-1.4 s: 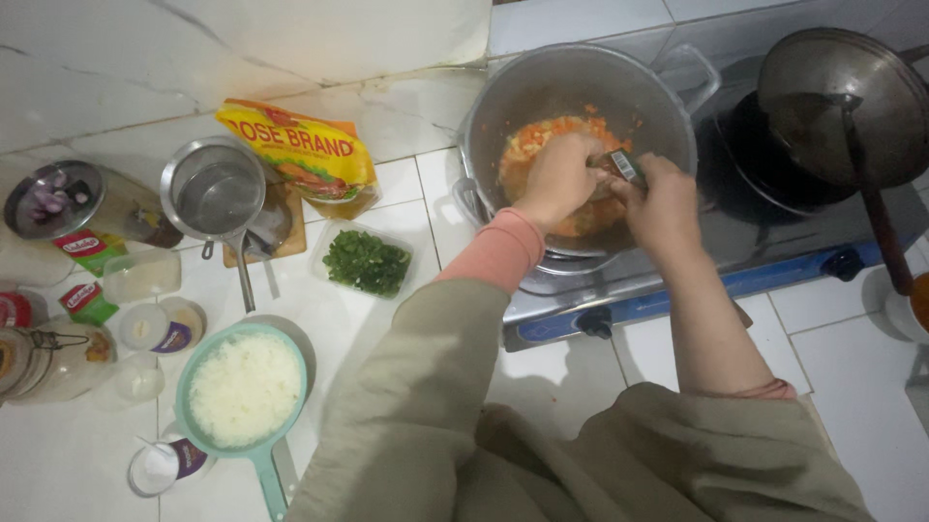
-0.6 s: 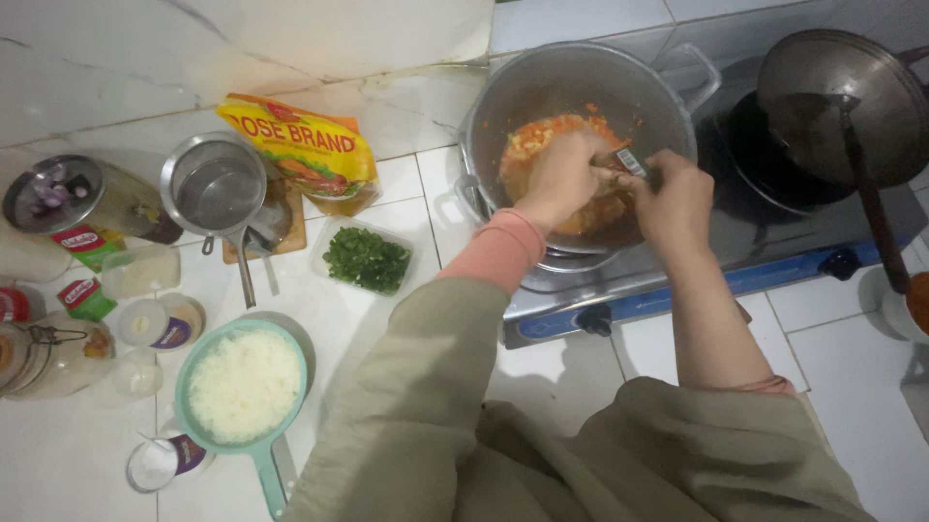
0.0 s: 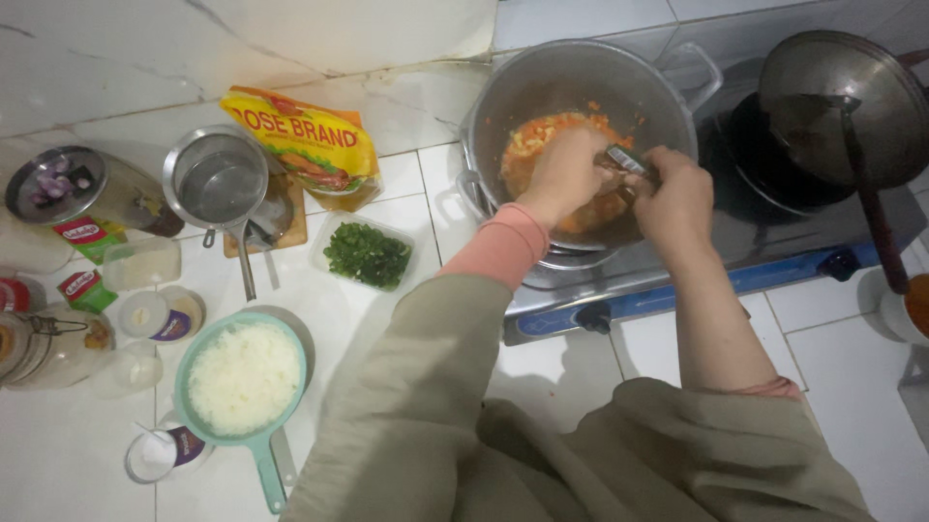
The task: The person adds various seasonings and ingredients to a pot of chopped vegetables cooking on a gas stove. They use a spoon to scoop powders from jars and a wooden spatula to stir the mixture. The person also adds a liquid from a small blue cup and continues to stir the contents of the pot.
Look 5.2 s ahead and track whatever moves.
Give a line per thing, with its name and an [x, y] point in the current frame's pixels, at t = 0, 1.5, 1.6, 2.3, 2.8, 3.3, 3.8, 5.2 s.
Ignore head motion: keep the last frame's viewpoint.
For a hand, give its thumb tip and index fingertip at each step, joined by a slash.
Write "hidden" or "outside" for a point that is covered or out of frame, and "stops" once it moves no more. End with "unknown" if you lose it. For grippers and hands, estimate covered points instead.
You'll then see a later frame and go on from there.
white and green seasoning sachet: [620, 164] [620, 164] [624, 166] [623, 163] [612, 151] [257, 249] outside [106, 250]
left hand: [611, 173]/[606, 162] [614, 174]/[613, 159] [616, 174]/[614, 163] [603, 170]/[609, 156] [567, 158]/[606, 108] [209, 256]/[189, 241] outside [146, 262]/[130, 252]
right hand: [632, 180]/[642, 163] [623, 183]/[635, 159] [624, 183]/[635, 164] [620, 178]/[639, 166] [657, 157]/[651, 153] [430, 242]/[432, 236] [441, 319]/[461, 304] [287, 356]/[325, 344]

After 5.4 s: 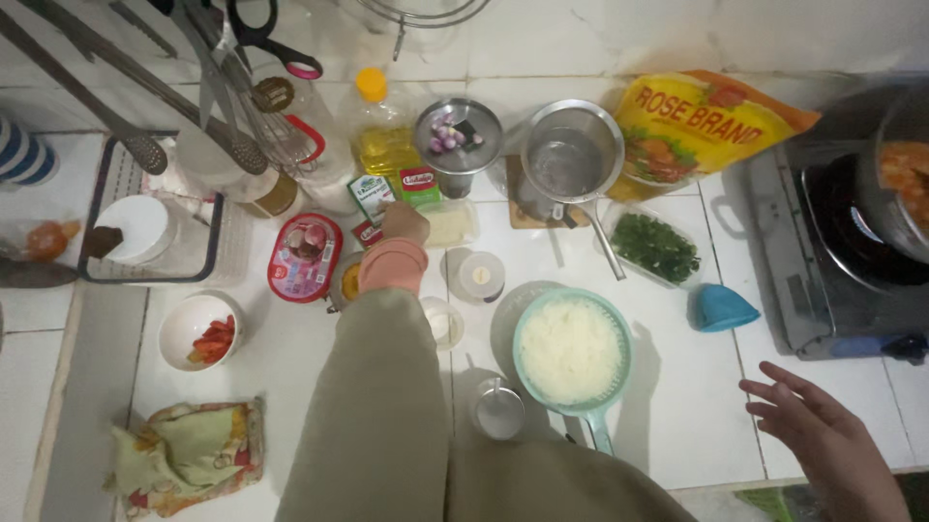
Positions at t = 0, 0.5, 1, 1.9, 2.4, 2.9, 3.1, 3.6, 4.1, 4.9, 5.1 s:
clear plastic tub of pale yellow powder: [447, 223] [430, 203] [657, 494] outside outside outside outside outside [650, 429] outside outside
clear plastic lid: [447, 220] [429, 197] [649, 480] outside outside [653, 378] [631, 367] stops
small white plastic spoon: [498, 399] [498, 399] [498, 399] [498, 399] [498, 399] [492, 408] [490, 412] [484, 421] [715, 323] outside outside
left hand: [417, 215]/[384, 204] [401, 197]/[390, 195] [624, 453]/[622, 429] [839, 484]/[886, 517] outside outside/[489, 455] outside/[424, 496] outside/[407, 488] [585, 429]/[562, 370] outside outside
right hand: [779, 384]/[773, 374] [813, 422]/[802, 411] [686, 455]/[659, 409] outside outside [708, 430]/[716, 426] [668, 431]/[668, 415] [496, 424]/[490, 413] [788, 320]/[784, 318] outside outside

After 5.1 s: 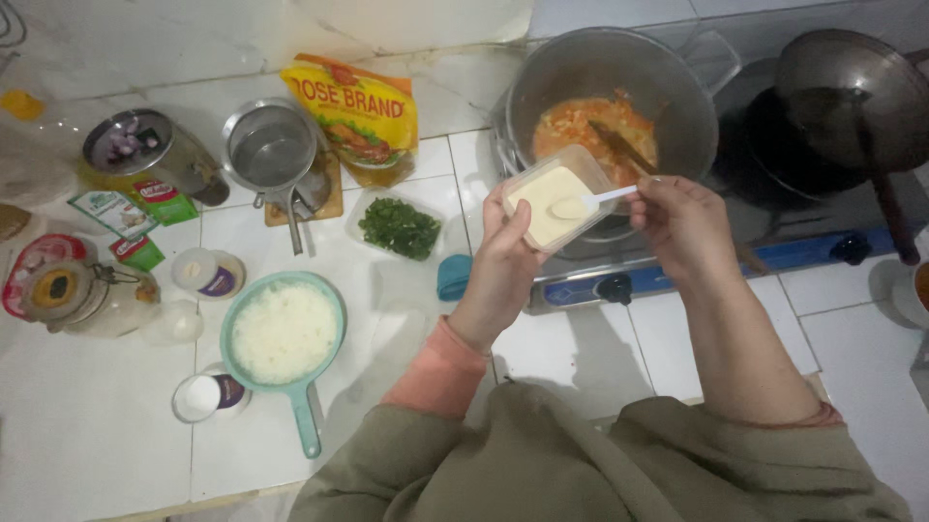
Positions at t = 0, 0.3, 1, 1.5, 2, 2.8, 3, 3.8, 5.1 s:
clear plastic tub of pale yellow powder: [557, 202] [569, 186] [472, 214] [306, 313] [244, 376] [230, 340] [235, 328] [183, 302] [232, 238]
clear plastic lid: [405, 319] [405, 319] [405, 319] [405, 319] [407, 323] [396, 199] [327, 261] [197, 296] [232, 235]
small white plastic spoon: [604, 197] [618, 181] [627, 126] [578, 105] [414, 336] hidden hidden hidden [130, 233]
left hand: [520, 202]/[524, 176] [536, 183]/[538, 157] [424, 222]/[437, 194] [246, 352]/[258, 311] [170, 415]/[193, 370] [155, 367]/[180, 323] [149, 358]/[184, 314] [68, 310]/[112, 285] [180, 223]/[194, 233]
right hand: [647, 182]/[642, 186] [658, 167]/[653, 169] [645, 133]/[652, 131] [615, 124]/[609, 108] [407, 368]/[399, 354] [395, 234]/[385, 203] [319, 281]/[312, 251] [182, 245]/[206, 282] [208, 198]/[210, 204]

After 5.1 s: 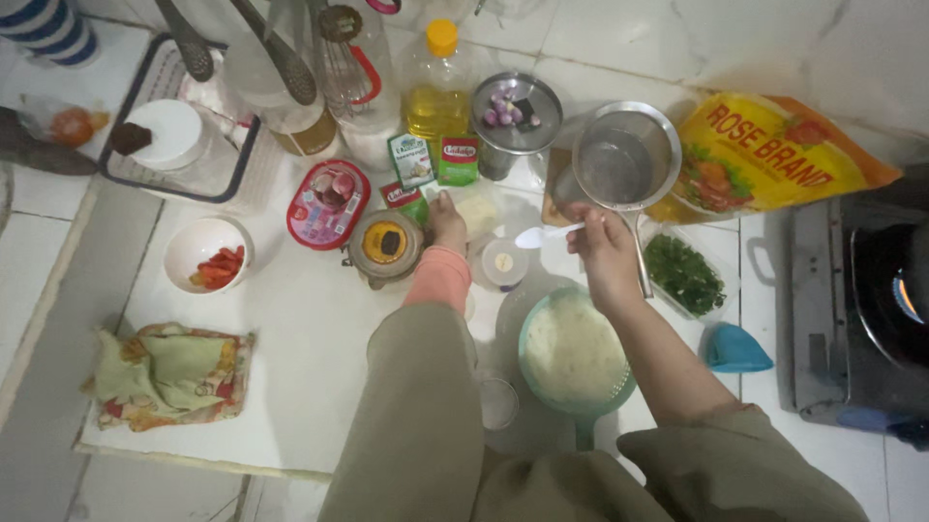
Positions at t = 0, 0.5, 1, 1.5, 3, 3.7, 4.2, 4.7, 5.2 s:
small white plastic spoon: [549, 235] [480, 308] [536, 432] [549, 376] [729, 429] stops
open jar of white powder with purple label: [495, 402] [495, 402] [502, 406] [510, 362] [727, 442] stops
blue silicone pot grip: [737, 349] [737, 349] [737, 349] [737, 349] outside outside outside outside outside
left hand: [446, 184]/[440, 193] [468, 224]/[453, 210] [519, 439]/[475, 381] [518, 377]/[478, 337] outside outside outside outside outside
right hand: [593, 211]/[574, 211] [503, 281]/[497, 279] [519, 403]/[514, 374] outside outside outside outside outside outside

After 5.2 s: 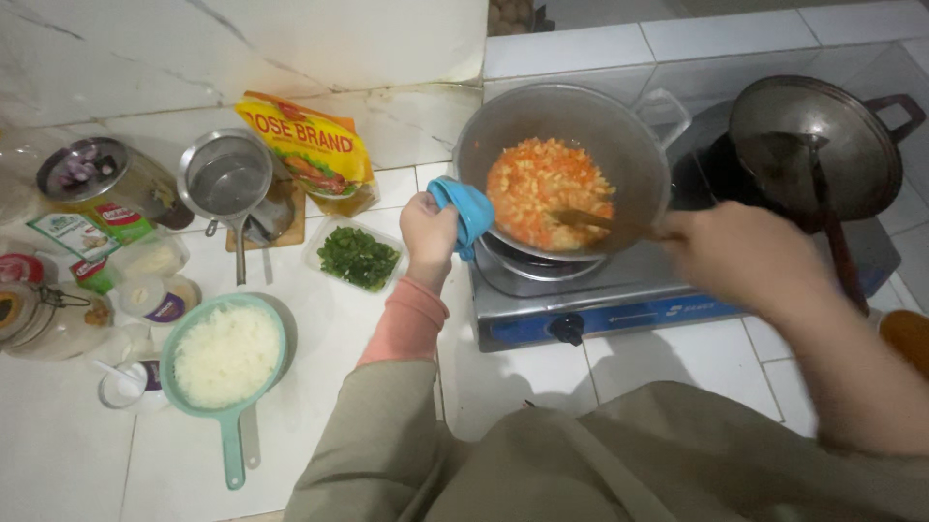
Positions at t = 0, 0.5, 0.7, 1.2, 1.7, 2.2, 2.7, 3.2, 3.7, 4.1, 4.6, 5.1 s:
wooden spatula: [631, 229] [656, 229] [586, 209] [610, 197] [601, 198] [608, 223] [630, 162] [653, 230] [654, 170] [677, 164] [619, 166] [636, 222]
right hand: [677, 246]/[663, 235] [736, 228]/[733, 222] [628, 227]/[625, 216] [644, 213]/[641, 198] [646, 212]/[649, 200] [691, 222]/[687, 219] [662, 183]/[660, 172] [729, 239]/[726, 225] [695, 188]/[698, 182] [742, 182]/[744, 175] [651, 176]/[646, 168] [742, 231]/[733, 223]

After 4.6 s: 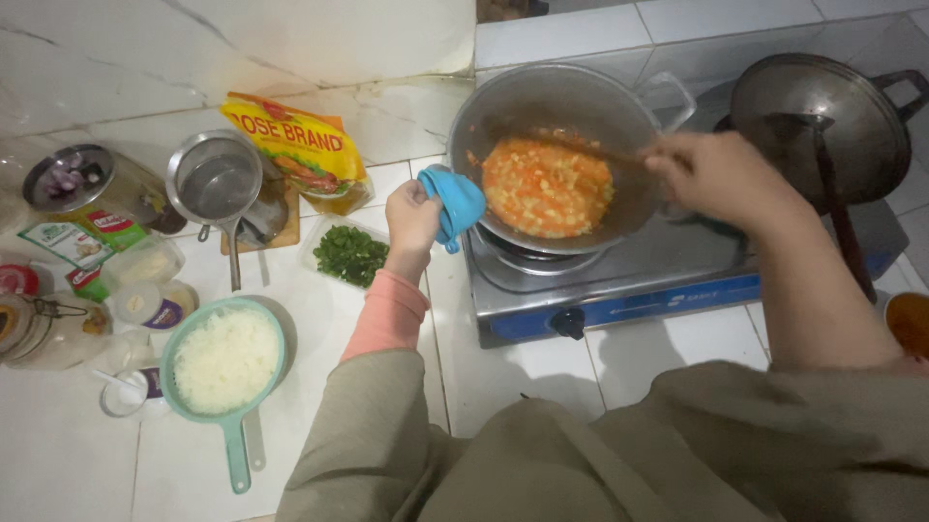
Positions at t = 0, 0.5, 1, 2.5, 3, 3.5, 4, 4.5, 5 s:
wooden spatula: [617, 157] [636, 213] [650, 163] [659, 154] [644, 215] [572, 186] [617, 175] [638, 192] [671, 173]
left hand: [440, 196]/[439, 193] [442, 196]/[441, 192] [438, 194]/[437, 188] [439, 188]/[438, 182] [428, 187]/[429, 173] [430, 187]/[435, 175] [428, 185]/[429, 172] [429, 184]/[431, 174] [428, 185]/[424, 178]
right hand: [651, 166]/[645, 158] [745, 221]/[736, 212] [721, 190]/[718, 181] [707, 185]/[705, 174] [722, 221]/[719, 216] [630, 206]/[625, 198] [649, 195]/[644, 190] [715, 215]/[708, 213] [750, 195]/[748, 196]

